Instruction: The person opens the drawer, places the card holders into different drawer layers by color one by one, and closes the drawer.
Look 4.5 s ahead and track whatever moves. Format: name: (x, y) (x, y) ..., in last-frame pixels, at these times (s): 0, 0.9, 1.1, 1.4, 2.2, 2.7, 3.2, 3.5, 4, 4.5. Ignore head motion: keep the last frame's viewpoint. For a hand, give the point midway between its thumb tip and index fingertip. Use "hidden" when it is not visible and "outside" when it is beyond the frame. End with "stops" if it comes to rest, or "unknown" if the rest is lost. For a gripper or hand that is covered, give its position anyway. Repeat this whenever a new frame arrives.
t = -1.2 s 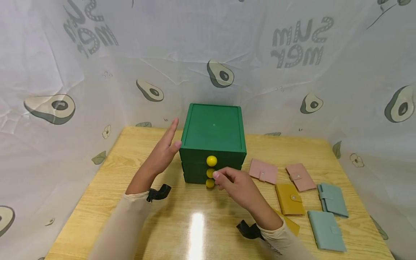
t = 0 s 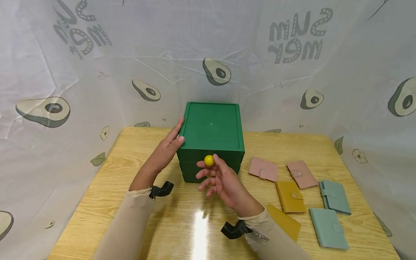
green top drawer with yellow knob: (210, 157) (209, 165) (209, 169) (209, 174) (208, 176) (204, 176) stops
mustard card holder with plain strap: (285, 223) (285, 223) (285, 223) (285, 223) (285, 223) (285, 223) (267, 214) (268, 215) (268, 216) (264, 215)
right hand: (201, 160) (199, 178) (199, 187) (197, 197) (197, 211) (229, 221) (257, 212) (259, 215) (260, 216) (257, 212)

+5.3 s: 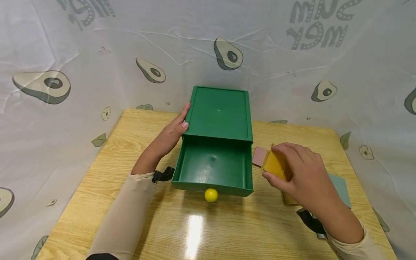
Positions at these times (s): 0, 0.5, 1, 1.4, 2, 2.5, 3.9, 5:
mustard card holder with plain strap: (277, 165) (235, 157) (213, 157) (211, 162) (215, 170) stops
mustard card holder with silver snap: (291, 199) (291, 199) (291, 199) (291, 199) (291, 199) (291, 199) (280, 180) (280, 177)
right hand: (263, 162) (220, 158) (199, 158) (201, 159) (232, 154) (260, 158) (273, 179) (274, 176)

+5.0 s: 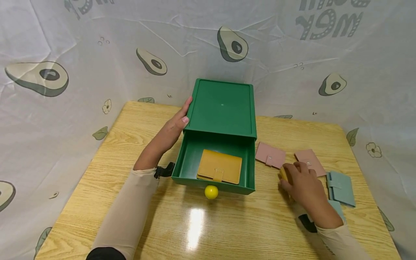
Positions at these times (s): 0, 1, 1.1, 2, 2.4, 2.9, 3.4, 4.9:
mustard card holder with silver snap: (284, 175) (268, 150) (263, 149) (231, 155) (225, 164) (227, 166) (231, 164) (224, 166)
right hand: (277, 173) (256, 148) (250, 147) (220, 156) (217, 157) (224, 157) (243, 164) (243, 177)

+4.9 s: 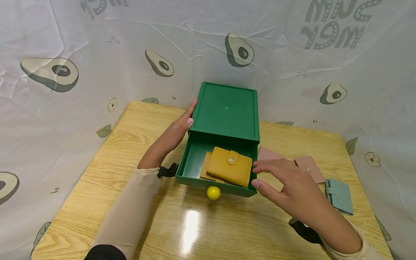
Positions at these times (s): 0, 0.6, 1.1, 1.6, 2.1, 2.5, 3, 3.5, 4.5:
green top drawer with yellow knob: (217, 164) (217, 164) (217, 164) (218, 161) (220, 154) (222, 147) (223, 142) stops
green middle drawer with yellow knob: hidden hidden hidden hidden hidden (205, 155) (205, 155) (221, 155) (219, 161)
right hand: (247, 177) (225, 227) (203, 201) (204, 193) (209, 171) (212, 157) (214, 150) (208, 166) (209, 170)

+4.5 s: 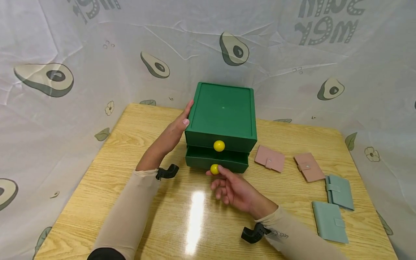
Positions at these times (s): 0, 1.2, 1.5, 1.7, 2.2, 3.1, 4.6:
green middle drawer with yellow knob: (216, 160) (214, 179) stops
pink card holder: (269, 158) (269, 158) (269, 158) (269, 158) (269, 158) (261, 155) (265, 156)
right hand: (207, 170) (202, 210) (203, 214) (208, 224) (251, 187) (258, 155) (261, 156)

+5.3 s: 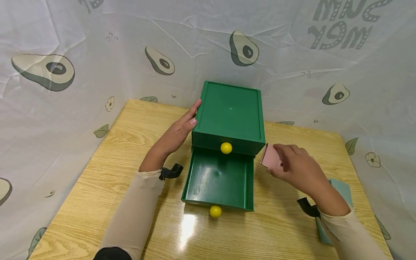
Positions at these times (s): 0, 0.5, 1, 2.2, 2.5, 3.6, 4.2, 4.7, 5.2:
pink card holder: (272, 159) (273, 163) (272, 167) (269, 178) (266, 179) (252, 181) (241, 181) (232, 179) (227, 177)
right hand: (266, 157) (266, 161) (263, 166) (257, 176) (254, 178) (240, 180) (229, 181) (220, 179) (216, 177)

